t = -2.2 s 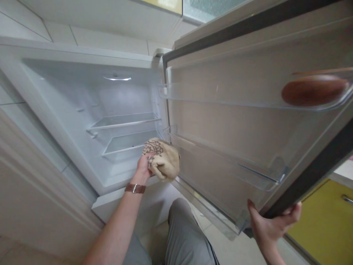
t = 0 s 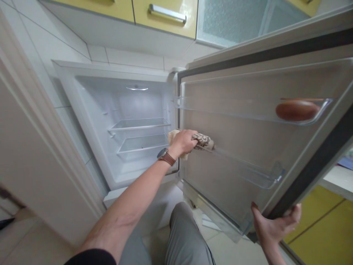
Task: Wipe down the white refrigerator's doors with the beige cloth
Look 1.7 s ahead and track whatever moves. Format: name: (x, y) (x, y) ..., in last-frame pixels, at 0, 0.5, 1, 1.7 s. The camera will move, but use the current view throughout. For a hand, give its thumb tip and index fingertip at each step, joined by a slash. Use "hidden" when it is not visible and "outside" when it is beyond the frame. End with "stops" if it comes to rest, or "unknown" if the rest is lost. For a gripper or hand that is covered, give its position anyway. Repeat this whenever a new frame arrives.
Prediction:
beige patterned cloth: (195, 142) (199, 143) (236, 167) (216, 151)
left hand: (196, 140)/(197, 142) (199, 142)/(199, 144) (271, 166)/(264, 172) (217, 147)/(216, 151)

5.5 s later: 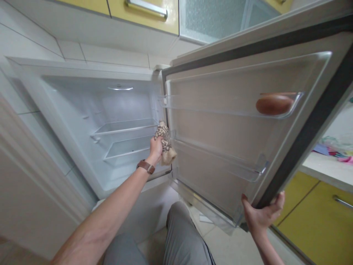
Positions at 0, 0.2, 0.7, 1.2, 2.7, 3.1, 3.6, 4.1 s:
beige patterned cloth: (165, 143) (165, 147) (236, 172) (272, 164) (223, 155) (223, 155) (221, 150) hidden
left hand: (162, 138)/(162, 137) (169, 151)/(168, 146) (232, 195)/(242, 187) (272, 193)/(278, 187) (182, 132)/(178, 143) (186, 133)/(181, 143) (191, 179)/(190, 173) (191, 186)/(189, 188)

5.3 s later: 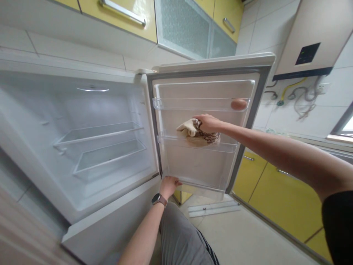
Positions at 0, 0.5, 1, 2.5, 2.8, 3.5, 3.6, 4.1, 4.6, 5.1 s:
beige patterned cloth: hidden (168, 134) (201, 138) (246, 141) (245, 149) (244, 158) (244, 158) (243, 149) (216, 146) (165, 136)
white refrigerator door: (201, 125) (198, 124) (199, 125) (193, 126) (194, 126) (197, 124) stops

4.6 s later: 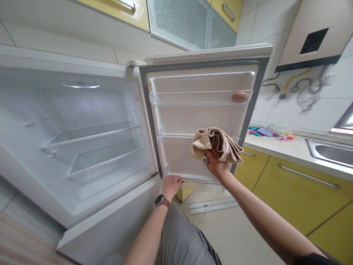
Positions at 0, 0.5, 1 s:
beige patterned cloth: (217, 144) (162, 134) (162, 134)
right hand: (206, 155)/(200, 148) (154, 143)/(151, 145) (154, 146)/(150, 146)

